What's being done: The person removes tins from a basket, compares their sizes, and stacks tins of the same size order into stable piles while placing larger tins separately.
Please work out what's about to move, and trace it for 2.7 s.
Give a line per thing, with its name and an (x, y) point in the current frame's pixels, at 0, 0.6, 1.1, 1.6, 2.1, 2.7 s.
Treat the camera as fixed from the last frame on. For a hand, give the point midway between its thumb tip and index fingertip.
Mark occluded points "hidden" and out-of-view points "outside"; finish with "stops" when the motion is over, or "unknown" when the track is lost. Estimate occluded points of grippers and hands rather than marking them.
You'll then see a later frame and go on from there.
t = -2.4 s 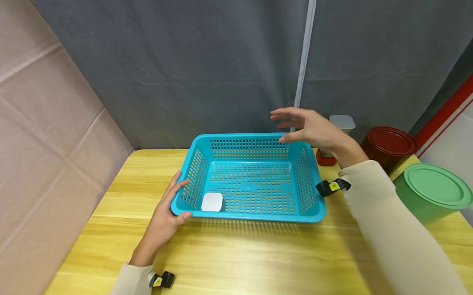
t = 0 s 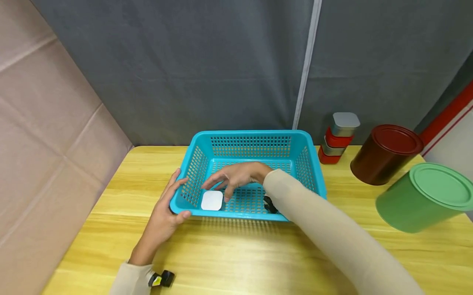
small square silver tin: (212, 201) (214, 201) (215, 201) (215, 201) (214, 201) (216, 186)
right hand: (212, 196) (213, 199) (215, 201) (215, 202) (214, 203) (215, 186)

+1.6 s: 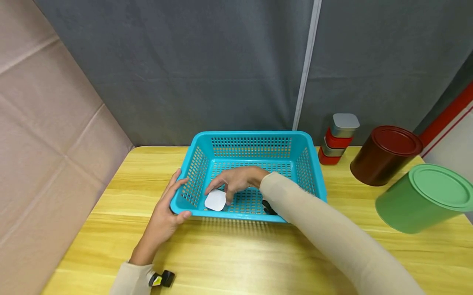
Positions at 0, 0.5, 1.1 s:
small square silver tin: (216, 201) (215, 201) (217, 186)
right hand: (216, 202) (214, 203) (216, 186)

